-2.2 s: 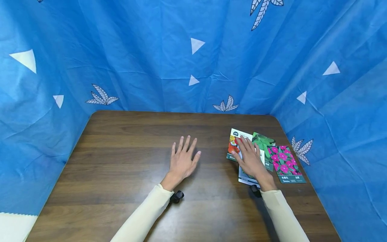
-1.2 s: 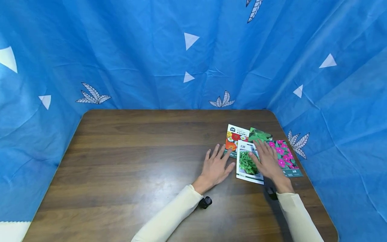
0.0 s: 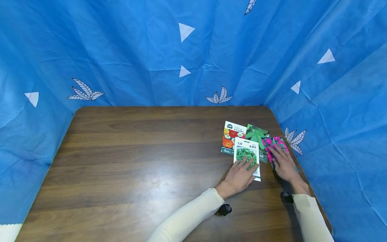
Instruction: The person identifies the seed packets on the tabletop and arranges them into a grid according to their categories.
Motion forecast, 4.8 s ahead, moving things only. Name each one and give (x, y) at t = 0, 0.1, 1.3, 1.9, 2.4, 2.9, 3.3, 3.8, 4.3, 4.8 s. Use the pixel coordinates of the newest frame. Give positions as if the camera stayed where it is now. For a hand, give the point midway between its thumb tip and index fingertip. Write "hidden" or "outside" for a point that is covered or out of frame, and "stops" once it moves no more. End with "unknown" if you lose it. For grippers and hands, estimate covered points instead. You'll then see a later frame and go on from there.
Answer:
white seed packet with green mint picture: (247, 159) (247, 159) (243, 164) (236, 169) (232, 171) (227, 174) (223, 176) (212, 178) (199, 179) (191, 180)
left hand: (258, 172) (257, 173) (250, 181) (243, 187) (239, 191) (234, 194) (230, 195) (220, 197) (207, 197) (199, 195)

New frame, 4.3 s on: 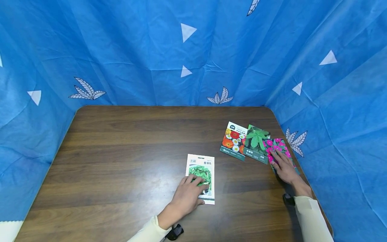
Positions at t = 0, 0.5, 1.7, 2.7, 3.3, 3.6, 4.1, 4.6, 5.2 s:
white seed packet with green mint picture: (200, 179) (191, 180) (183, 182) (167, 186) (158, 189) stops
pink flower seed packet: (281, 157) (281, 158) (281, 163) (281, 164) (282, 164) (281, 165) (281, 165) (278, 169) (277, 172)
left hand: (207, 197) (199, 195) (190, 197) (174, 200) (165, 203) stops
right hand: (273, 157) (273, 157) (275, 162) (275, 163) (275, 164) (275, 164) (275, 164) (272, 171) (272, 176)

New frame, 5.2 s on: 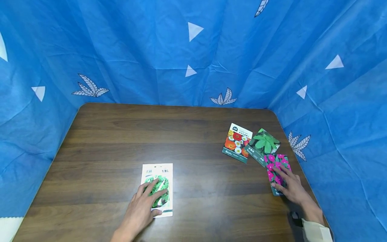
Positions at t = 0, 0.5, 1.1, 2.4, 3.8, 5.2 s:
pink flower seed packet: (279, 175) (275, 179) (266, 183) (248, 187) (226, 185) (212, 186)
right hand: (274, 179) (272, 183) (261, 185) (242, 191) (218, 188) (204, 190)

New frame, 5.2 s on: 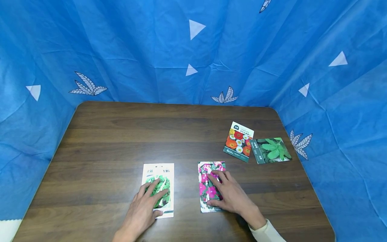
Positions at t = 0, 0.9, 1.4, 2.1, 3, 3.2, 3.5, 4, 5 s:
right hand: (206, 191) (200, 191) (200, 190) (203, 187) (222, 167) (227, 162) (231, 154) (233, 146) (229, 145)

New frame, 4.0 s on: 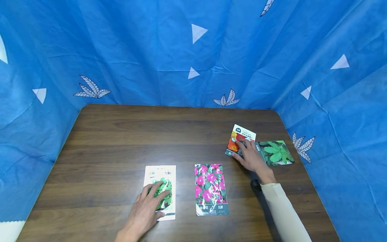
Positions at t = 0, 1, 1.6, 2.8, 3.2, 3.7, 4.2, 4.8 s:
red and orange poppy seed packet: (241, 144) (238, 141) (233, 140) (215, 139) (207, 139) (200, 138) (192, 139) (182, 139)
right hand: (235, 149) (230, 148) (225, 147) (206, 146) (198, 148) (192, 148) (184, 148) (173, 148)

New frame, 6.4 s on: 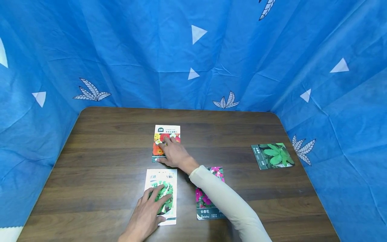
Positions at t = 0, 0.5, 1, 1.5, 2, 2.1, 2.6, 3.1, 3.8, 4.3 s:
right hand: (156, 153) (154, 153) (154, 152) (155, 153) (158, 148) (162, 146) (186, 140) (209, 136) (241, 139) (259, 146)

